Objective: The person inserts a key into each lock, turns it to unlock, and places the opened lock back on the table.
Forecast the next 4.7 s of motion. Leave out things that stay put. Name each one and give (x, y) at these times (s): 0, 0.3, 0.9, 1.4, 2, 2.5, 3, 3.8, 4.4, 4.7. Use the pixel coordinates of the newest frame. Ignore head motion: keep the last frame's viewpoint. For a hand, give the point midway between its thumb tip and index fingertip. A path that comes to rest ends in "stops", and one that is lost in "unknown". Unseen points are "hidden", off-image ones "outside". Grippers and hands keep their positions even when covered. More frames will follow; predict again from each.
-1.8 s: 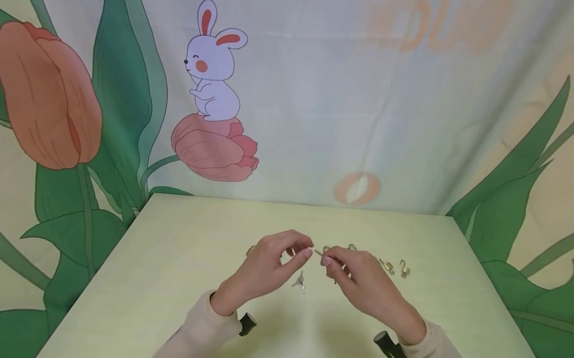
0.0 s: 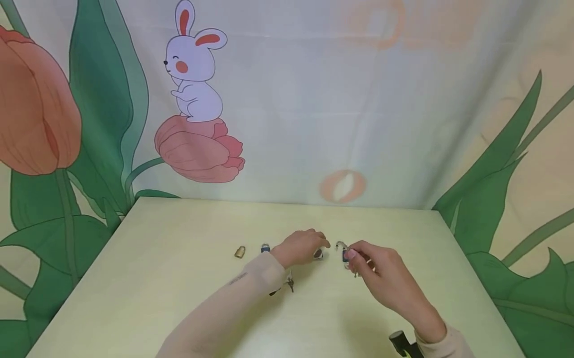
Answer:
silver padlock: (318, 255) (321, 254) (321, 255) (321, 255) (324, 244) (321, 230) (315, 232) (297, 247) (300, 257) (302, 261)
bunch of silver keys: (348, 254) (349, 253) (346, 252) (347, 253) (350, 256) (350, 254) (345, 249) (327, 251) (322, 260) (322, 263)
left hand: (312, 242) (312, 245) (309, 248) (310, 249) (316, 240) (315, 227) (311, 229) (299, 241) (302, 250) (304, 252)
right hand: (332, 249) (334, 249) (332, 251) (333, 252) (336, 250) (335, 248) (332, 247) (318, 253) (312, 259) (311, 261)

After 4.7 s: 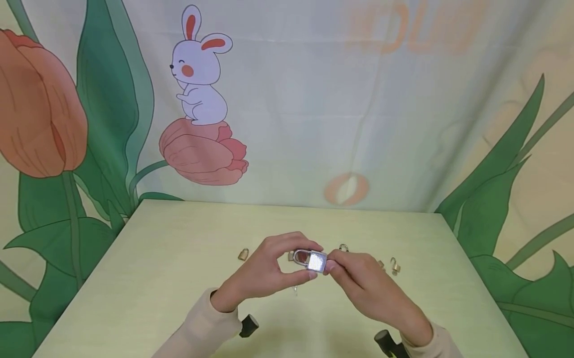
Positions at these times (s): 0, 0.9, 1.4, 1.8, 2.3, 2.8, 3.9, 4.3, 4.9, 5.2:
left hand: (309, 254) (308, 253) (308, 253) (307, 248) (308, 249) (307, 252) (305, 252) (296, 237) (289, 231) (289, 231)

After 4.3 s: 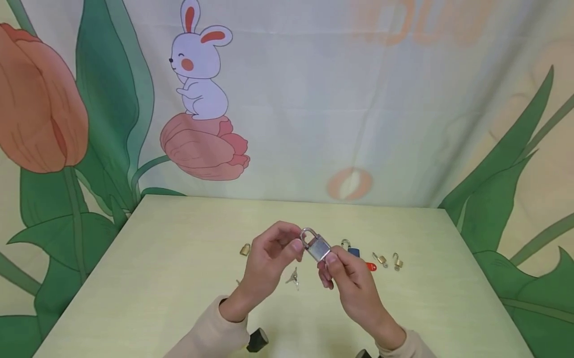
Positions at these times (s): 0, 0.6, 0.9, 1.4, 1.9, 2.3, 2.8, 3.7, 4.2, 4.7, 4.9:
silver padlock: (317, 247) (314, 249) (313, 250) (314, 252) (314, 252) (313, 253) (315, 258) (317, 263) (323, 262) stops
left hand: (297, 234) (290, 228) (290, 228) (292, 233) (295, 229) (302, 230) (310, 233) (313, 235) stops
right hand: (314, 255) (313, 257) (310, 258) (309, 258) (306, 258) (304, 257) (303, 263) (307, 255) (313, 255) (316, 254) (319, 252)

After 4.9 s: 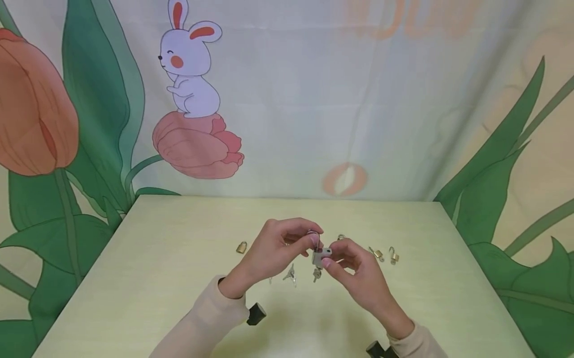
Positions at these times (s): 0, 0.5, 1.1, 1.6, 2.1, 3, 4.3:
silver padlock: (321, 257) (322, 249) (325, 238) (328, 243) (325, 248) (324, 250) (318, 249)
bunch of silver keys: (317, 273) (316, 266) (320, 255) (324, 256) stops
left hand: (311, 233) (312, 225) (316, 216) (319, 221) (317, 226) (311, 230) (306, 217)
right hand: (314, 249) (332, 243) (321, 269) (317, 282) (315, 286) (312, 293) (309, 269)

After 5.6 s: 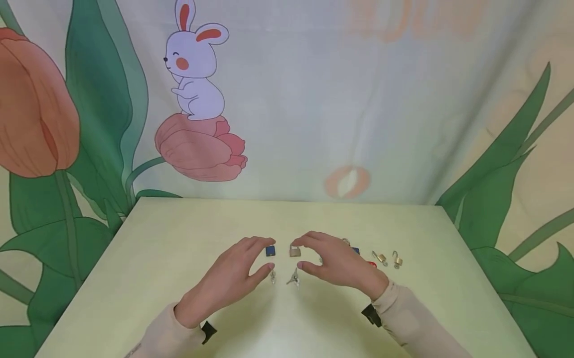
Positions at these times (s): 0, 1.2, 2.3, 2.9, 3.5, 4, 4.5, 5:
bunch of small silver keys: (293, 277) (293, 277) (298, 282) (300, 285) (299, 279) (305, 263) (308, 249) (308, 246)
left hand: (270, 245) (277, 265) (274, 267) (273, 268) (272, 267) (272, 263) (277, 250) (288, 238)
right hand: (288, 247) (285, 270) (290, 269) (292, 270) (293, 264) (299, 253) (303, 242) (305, 241)

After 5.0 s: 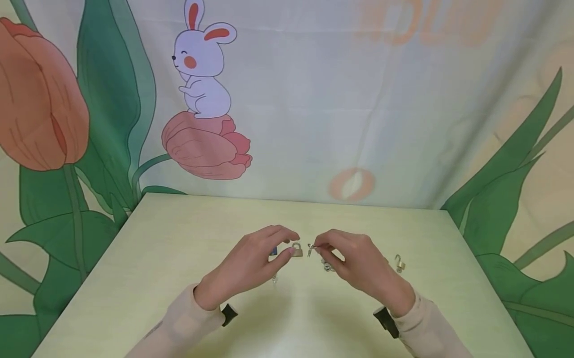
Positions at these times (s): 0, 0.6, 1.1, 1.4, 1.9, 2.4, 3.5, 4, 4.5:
bunch of small silver keys: (310, 249) (313, 251) (313, 253) (311, 254) (310, 256) (312, 257) (314, 260) (318, 259) (326, 255)
left hand: (290, 239) (302, 237) (304, 242) (304, 243) (298, 243) (296, 246) (301, 248) (299, 246) (296, 230)
right hand: (307, 243) (310, 246) (308, 246) (308, 246) (311, 247) (308, 248) (305, 253) (308, 253) (317, 250)

